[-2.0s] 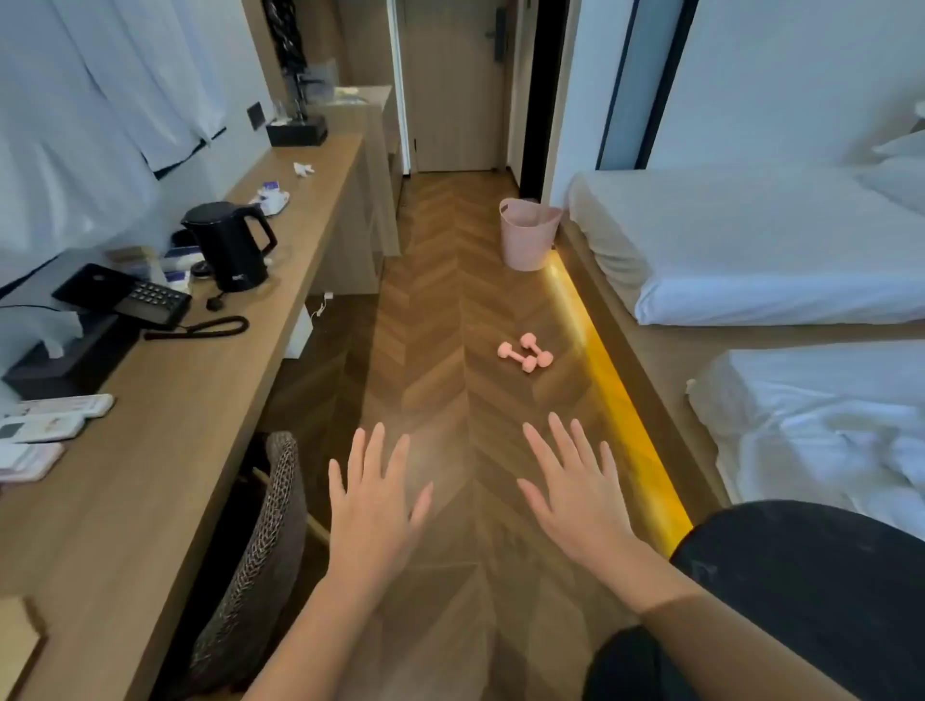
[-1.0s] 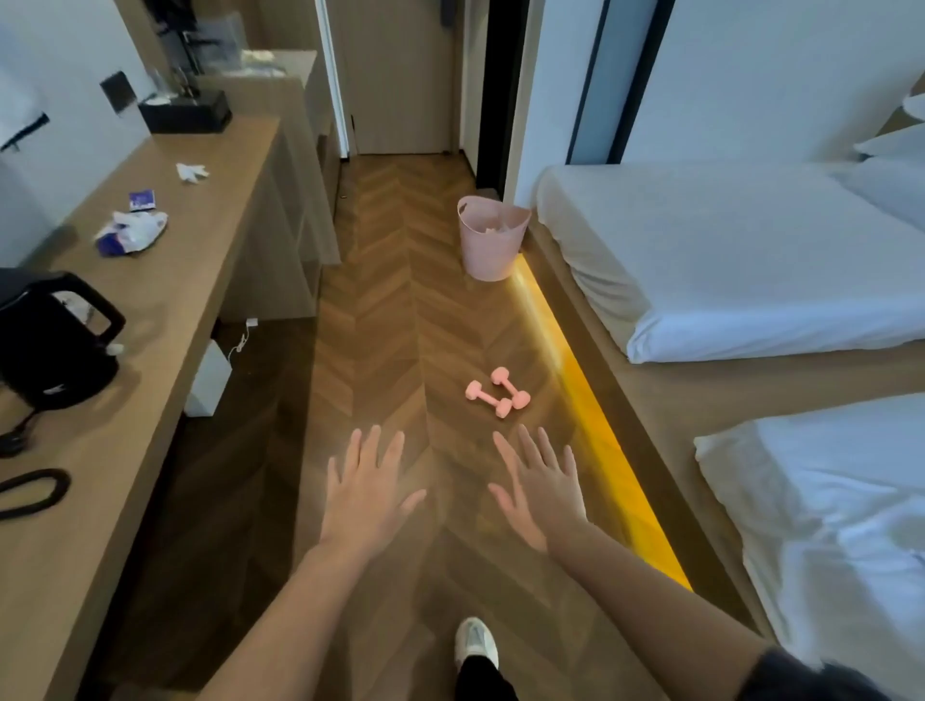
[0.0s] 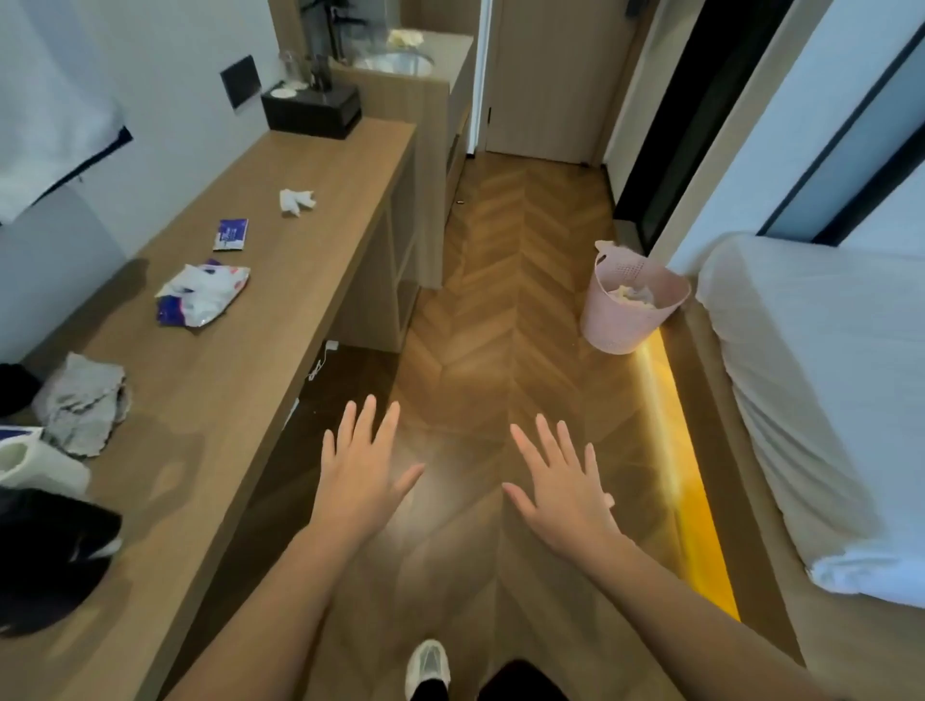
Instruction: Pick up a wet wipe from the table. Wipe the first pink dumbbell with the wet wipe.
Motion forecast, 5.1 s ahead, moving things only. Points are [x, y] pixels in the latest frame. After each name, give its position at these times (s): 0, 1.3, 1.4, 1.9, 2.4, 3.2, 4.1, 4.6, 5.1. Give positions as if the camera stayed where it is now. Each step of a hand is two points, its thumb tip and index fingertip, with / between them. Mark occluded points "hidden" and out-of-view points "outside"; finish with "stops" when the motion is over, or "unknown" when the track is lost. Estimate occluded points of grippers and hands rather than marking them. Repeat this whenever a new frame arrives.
white wet wipe: hidden [205, 296] [205, 296] [205, 296] [207, 297] [200, 208] [226, 235] [294, 219] [427, 243]
left hand: [425, 453]/[391, 392] [236, 297]/[186, 287] [229, 298]/[178, 289] [213, 308]/[159, 302] [211, 306]/[163, 301] [198, 280]/[171, 278] [217, 242]/[206, 242] [274, 219]/[277, 216] [412, 236]/[412, 237]
right hand: [505, 477]/[516, 420] [276, 267]/[251, 242] [261, 272]/[234, 247] [209, 281]/[186, 277] [209, 280]/[194, 278] [197, 194]/[203, 198] [220, 216]/[219, 222] [270, 198]/[279, 217] [414, 223]/[411, 228]

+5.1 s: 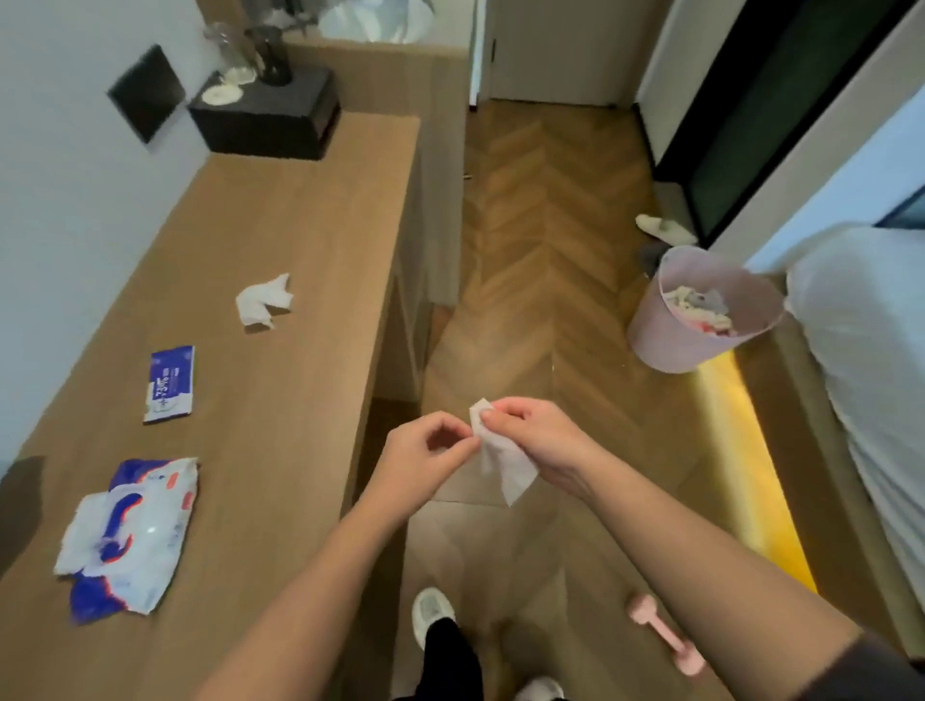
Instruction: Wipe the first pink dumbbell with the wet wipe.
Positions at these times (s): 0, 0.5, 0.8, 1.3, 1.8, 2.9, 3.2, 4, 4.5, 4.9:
white wet wipe: [504, 454] [798, 615] outside outside outside [895, 636] [771, 662] outside [706, 603] [665, 590]
left hand: [476, 441]/[475, 440] [739, 551]/[747, 565] [914, 673]/[920, 688] outside outside [877, 656]/[873, 655] [755, 683]/[760, 690] outside [687, 660]/[699, 664] [661, 629]/[655, 627]
right hand: [476, 413]/[473, 426] [821, 622]/[813, 628] outside outside outside [904, 594]/[906, 609] [765, 625]/[767, 637] outside [710, 600]/[698, 596] [665, 591]/[656, 581]

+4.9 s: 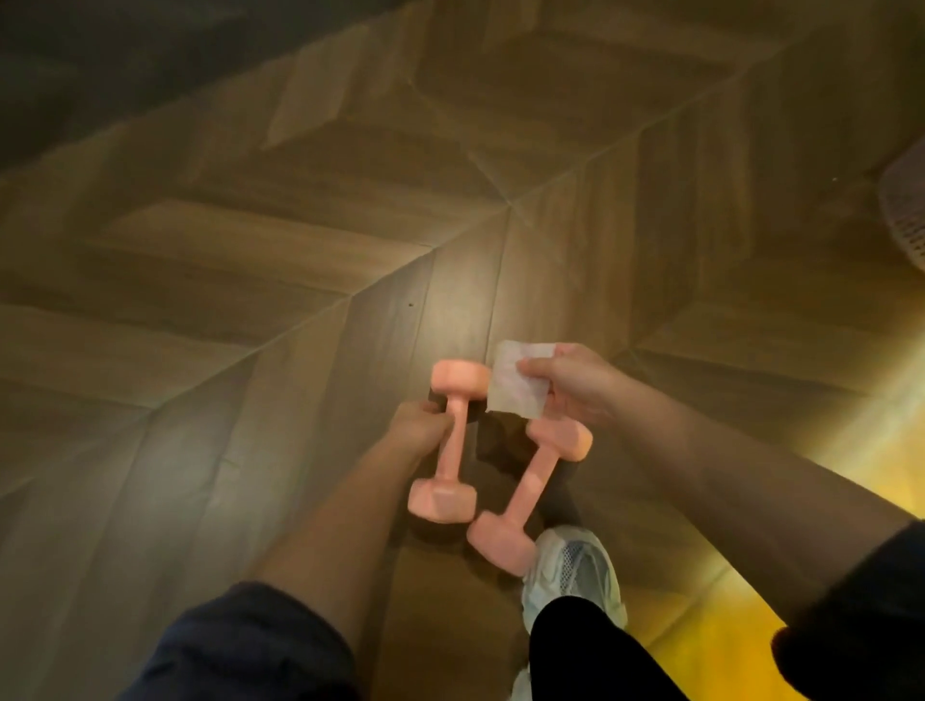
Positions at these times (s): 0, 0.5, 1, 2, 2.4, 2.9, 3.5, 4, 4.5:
white wet wipe: [520, 377] [492, 373] hidden hidden hidden hidden hidden hidden hidden
pink dumbbell: [451, 441] [362, 477] hidden hidden hidden hidden hidden hidden hidden
left hand: [451, 421]/[450, 420] [404, 420]/[405, 433] unknown
right hand: [518, 367]/[522, 360] [484, 358]/[473, 351] unknown

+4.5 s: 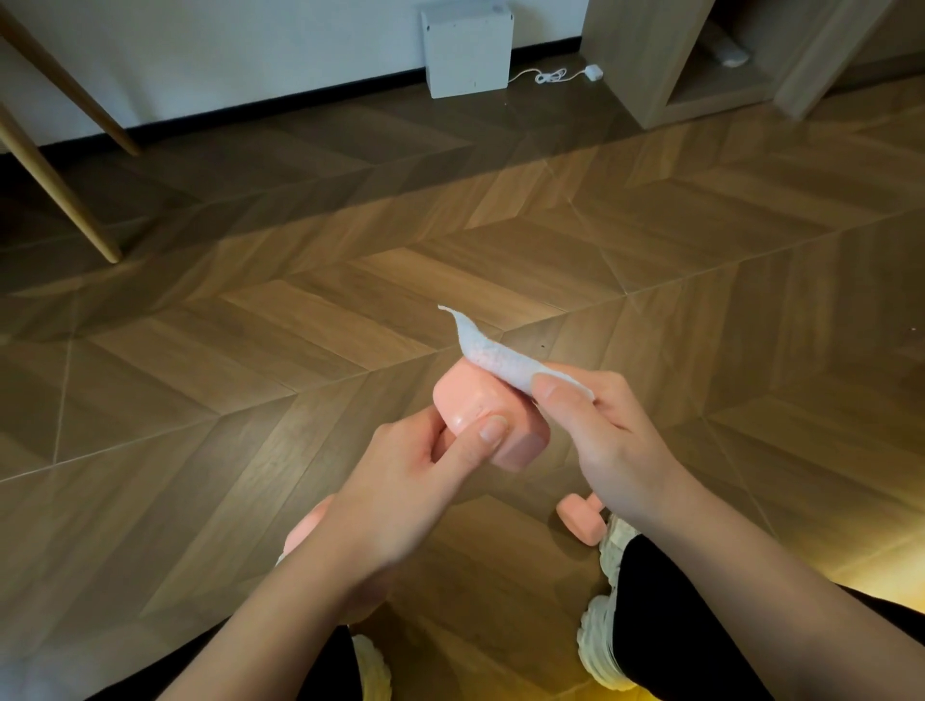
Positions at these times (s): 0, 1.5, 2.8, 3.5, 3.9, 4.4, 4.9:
white wet wipe: [506, 361] [517, 349] [528, 343] [518, 396] [537, 401] [543, 375] [445, 380]
pink dumbbell: [415, 480] [414, 467] [429, 471] [387, 476] [401, 428] [384, 374] [309, 386]
left hand: [501, 420]/[491, 463] [455, 365]/[449, 443] [509, 394]/[476, 459] [481, 404]/[459, 479] [429, 351]/[404, 386] [364, 308]/[387, 330] [297, 325]/[276, 361]
right hand: [530, 375]/[475, 366] [541, 377]/[491, 382] [545, 360]/[503, 385] [480, 478]/[465, 436] [471, 432]/[474, 405] [460, 420]/[472, 360] [375, 477]/[394, 358]

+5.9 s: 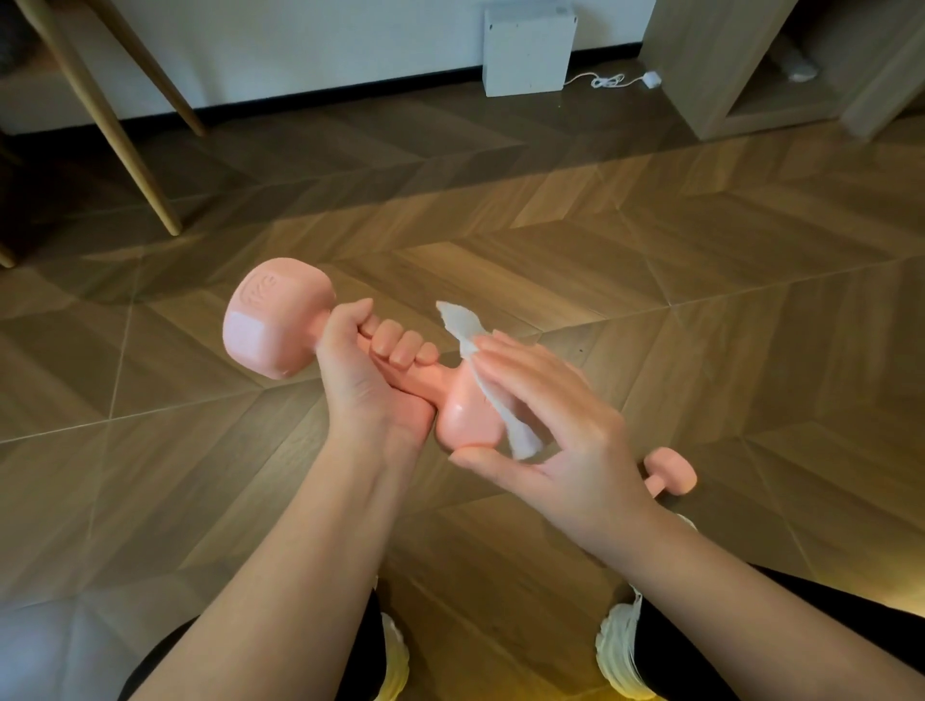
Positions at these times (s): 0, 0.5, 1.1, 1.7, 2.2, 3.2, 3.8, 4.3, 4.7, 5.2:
white wet wipe: [488, 376] [497, 377] [573, 371] [506, 356] [498, 334] [477, 358] [473, 355] [494, 339] [501, 326] [453, 364]
pink dumbbell: [382, 364] [372, 358] [379, 355] [385, 357] [376, 351] [372, 364] [378, 356] [377, 351] [387, 332] [379, 364]
left hand: [379, 302]/[362, 336] [369, 298]/[351, 334] [377, 290]/[357, 330] [382, 291]/[362, 333] [370, 285]/[352, 328] [365, 303]/[351, 335] [372, 294]/[356, 329] [370, 288]/[357, 327] [363, 255]/[377, 296] [386, 295]/[373, 327]
right hand: [452, 446]/[481, 352] [513, 365]/[481, 338] [574, 338]/[575, 340] [465, 466]/[492, 343] [449, 477]/[479, 333] [466, 441]/[486, 345] [464, 448]/[488, 353] [455, 473]/[482, 335] [452, 451]/[498, 324] [447, 469]/[461, 363]

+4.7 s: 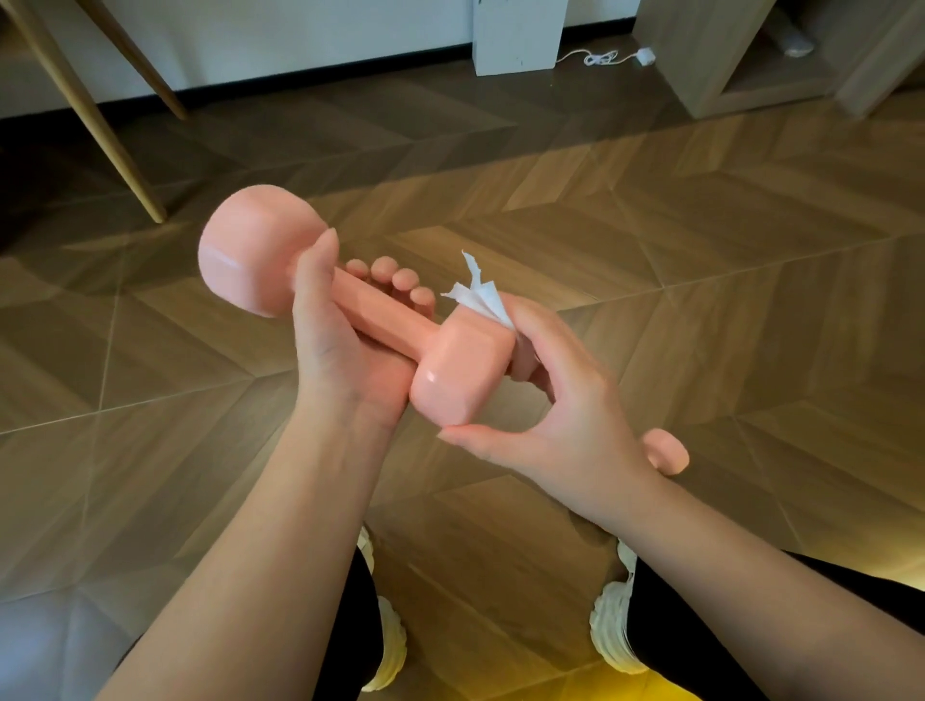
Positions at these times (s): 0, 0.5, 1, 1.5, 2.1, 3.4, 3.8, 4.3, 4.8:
white wet wipe: [487, 304] [439, 344] [437, 333] [471, 333] [467, 330] [480, 332] [467, 336] [480, 326] [487, 312]
pink dumbbell: [371, 312] [365, 346] [365, 350] [367, 344] [364, 339] [358, 341] [363, 338] [363, 337] [363, 328]
left hand: [344, 233]/[359, 275] [371, 275]/[357, 307] [365, 284]/[351, 319] [368, 280]/[354, 316] [368, 277]/[350, 312] [363, 279]/[350, 316] [372, 275]/[357, 312] [370, 273]/[353, 312] [363, 263]/[349, 310]
right hand: [439, 432]/[484, 302] [435, 450]/[446, 343] [436, 452]/[444, 322] [437, 458]/[469, 317] [438, 446]/[474, 324] [432, 446]/[469, 314] [434, 445]/[453, 315] [439, 442]/[465, 310] [426, 451]/[469, 303]

